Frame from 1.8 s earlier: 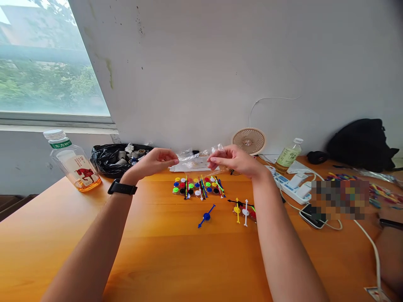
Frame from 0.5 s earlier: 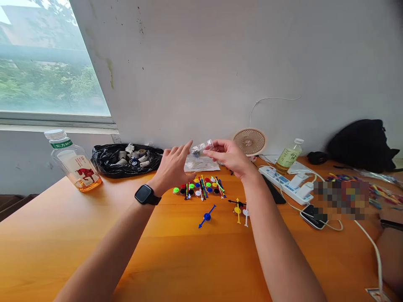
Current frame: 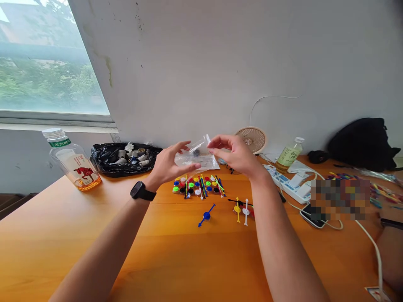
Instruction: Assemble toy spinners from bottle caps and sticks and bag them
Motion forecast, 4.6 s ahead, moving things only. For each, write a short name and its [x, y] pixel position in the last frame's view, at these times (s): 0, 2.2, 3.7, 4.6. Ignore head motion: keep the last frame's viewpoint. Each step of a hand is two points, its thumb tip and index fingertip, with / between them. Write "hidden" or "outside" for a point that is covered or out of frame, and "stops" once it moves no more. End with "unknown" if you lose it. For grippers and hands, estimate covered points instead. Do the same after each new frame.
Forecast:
clear plastic bag: [195, 153] [184, 169] [199, 214] [199, 219]
blue toy spinner: [207, 216] [206, 216] [198, 205] hidden
left hand: [197, 166]/[193, 144] [182, 191]/[185, 166] [196, 231]/[199, 195] [199, 238]/[203, 201]
right hand: [208, 150]/[208, 151] [216, 213]/[213, 212] [209, 201]/[209, 202] [236, 200]/[239, 203]

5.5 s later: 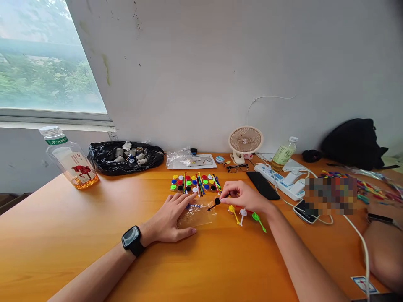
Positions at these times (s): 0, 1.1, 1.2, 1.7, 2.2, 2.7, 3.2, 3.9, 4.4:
black toy spinner: [217, 201] [198, 205] hidden hidden hidden hidden hidden hidden hidden
yellow toy spinner: [232, 209] hidden hidden [228, 203] [225, 197] [221, 198] [196, 205] [194, 215] [194, 215]
white toy spinner: [243, 213] [243, 213] [243, 213] [243, 213] [243, 213] [243, 213] [243, 213] [240, 209] [222, 191]
right hand: [220, 199]/[220, 200] [204, 202]/[205, 203] [202, 202]/[202, 201] [241, 220]/[236, 215] [229, 192]/[221, 190] [225, 197]/[221, 199] [201, 209]/[202, 209] [244, 216]/[239, 214] [226, 189]/[225, 189]

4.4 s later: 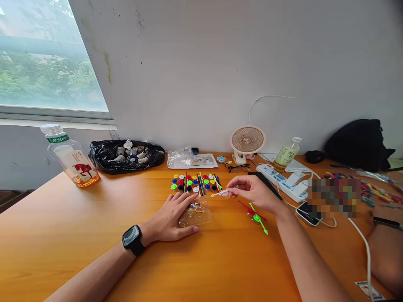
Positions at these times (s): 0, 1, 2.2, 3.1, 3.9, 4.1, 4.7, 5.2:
clear plastic bag: [196, 214] [196, 213] [194, 211] [187, 199] [189, 202] [188, 204] [191, 206] [191, 213]
black toy spinner: hidden hidden hidden [183, 202] hidden hidden hidden [183, 218]
yellow toy spinner: [196, 220] [196, 220] [196, 220] hidden hidden hidden hidden [191, 226]
white toy spinner: [224, 194] [197, 206] hidden hidden hidden hidden hidden [188, 217]
green toy spinner: [257, 218] [257, 218] [201, 208] hidden [192, 203] [192, 212] [195, 219] [197, 224]
red toy spinner: [251, 212] [251, 212] [209, 204] [197, 205] [198, 210] [197, 211] [194, 214] [201, 216]
left hand: [198, 230]/[201, 196] [198, 230]/[201, 196] [196, 227]/[200, 193] [195, 215]/[190, 181] [199, 213]/[199, 206] [198, 210]/[197, 196] [202, 224]/[200, 204] [192, 196]/[190, 198]
right hand: [227, 190]/[226, 190] [202, 206]/[200, 203] [212, 197]/[214, 201] [205, 203]/[200, 211] [205, 196]/[203, 187] [207, 193]/[209, 177] [218, 188]/[207, 182] [205, 194]/[203, 186]

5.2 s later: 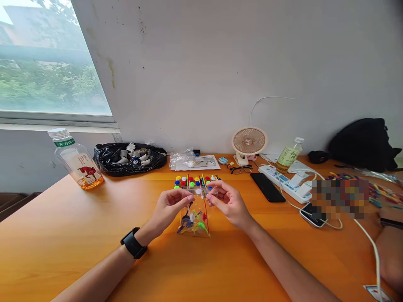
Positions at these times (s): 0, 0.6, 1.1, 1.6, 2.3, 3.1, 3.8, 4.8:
clear plastic bag: [194, 214] [196, 224] [194, 227] [198, 225] [199, 228] [198, 221] [193, 219] [196, 221]
blue toy spinner: [186, 222] [186, 233] [183, 238] [187, 237] [189, 241] [188, 233] [183, 229] [186, 232]
black toy spinner: [186, 219] [187, 230] [184, 232] [188, 231] [190, 234] [190, 228] [184, 224] [188, 227]
yellow toy spinner: [195, 227] [194, 239] [188, 242] [196, 241] [199, 242] [199, 236] [191, 232] [196, 234]
white toy spinner: [192, 217] [193, 226] [190, 228] [194, 226] [195, 227] [195, 223] [190, 219] [193, 221]
green toy spinner: [200, 225] [203, 234] [200, 237] [205, 234] [207, 235] [205, 231] [199, 229] [203, 230]
red toy spinner: [204, 217] [208, 228] [202, 227] [206, 224] [207, 225] [207, 222] stops
left hand: [195, 198]/[194, 199] [194, 198]/[191, 201] [192, 196]/[189, 200] [193, 197]/[191, 198] [190, 192]/[189, 202] [188, 197]/[189, 194] [189, 196]/[185, 193] [191, 198]/[189, 197]
right hand: [208, 195]/[206, 188] [211, 195]/[208, 195] [209, 201]/[202, 195] [210, 191]/[209, 194] [206, 211]/[202, 193] [209, 196]/[205, 194] [207, 194]/[204, 194] [205, 196]/[204, 197]

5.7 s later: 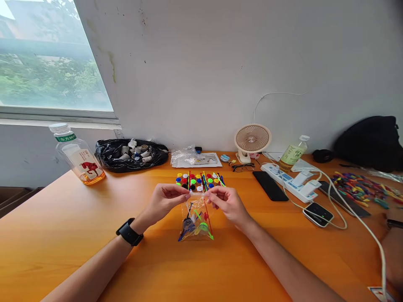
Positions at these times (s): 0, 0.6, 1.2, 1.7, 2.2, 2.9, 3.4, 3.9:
clear plastic bag: [196, 219] [194, 222] [196, 228] [194, 228] [193, 220] [192, 227] [188, 221] [160, 205]
blue toy spinner: [186, 227] [183, 231] [186, 239] [182, 238] [183, 229] [181, 232] [177, 225] [145, 211]
black toy spinner: [188, 223] [185, 226] [188, 233] [184, 231] [186, 223] [183, 226] [181, 220] [151, 205]
yellow toy spinner: [196, 231] [194, 235] [196, 241] [189, 241] [193, 231] [191, 237] [188, 230] [159, 213]
white toy spinner: [193, 218] [191, 220] [194, 226] [190, 226] hidden hidden hidden hidden
green toy spinner: [203, 226] [201, 229] [205, 236] [201, 237] [201, 226] [199, 234] [195, 228] [165, 212]
red toy spinner: [205, 216] [203, 219] [207, 226] [203, 225] [203, 215] [202, 224] [199, 218] [170, 204]
left hand: [190, 197]/[189, 195] [191, 197]/[189, 198] [195, 201]/[193, 203] [194, 204]/[190, 206] [189, 198]/[189, 199] [198, 205]/[198, 208] [191, 202]/[182, 204] [166, 186]/[163, 189]
right hand: [207, 193]/[206, 197] [205, 197]/[202, 196] [200, 202]/[200, 205] [202, 202]/[201, 203] [210, 198]/[205, 199] [199, 204]/[201, 210] [203, 201]/[213, 207] [205, 197]/[206, 202]

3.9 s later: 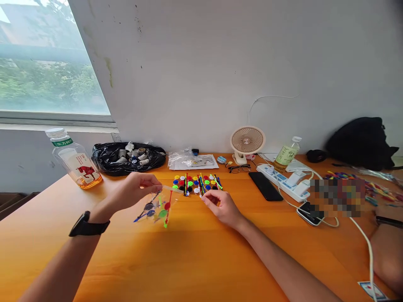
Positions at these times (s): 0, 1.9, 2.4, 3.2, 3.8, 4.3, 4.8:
clear plastic bag: [157, 207] [113, 194] stops
blue toy spinner: [143, 213] [98, 201] stops
black toy spinner: [149, 207] [105, 200] stops
green toy spinner: [162, 214] [112, 194] stops
red toy spinner: [167, 206] [119, 188] stops
red plastic stick: hidden hidden [183, 181] [168, 185] [172, 192] [172, 190] [169, 185]
left hand: [163, 189]/[161, 191] [185, 179]/[187, 181] [181, 173]/[181, 174] [173, 181]/[170, 179] [181, 183]/[183, 184] [182, 181]/[181, 184] [178, 169]/[175, 172]

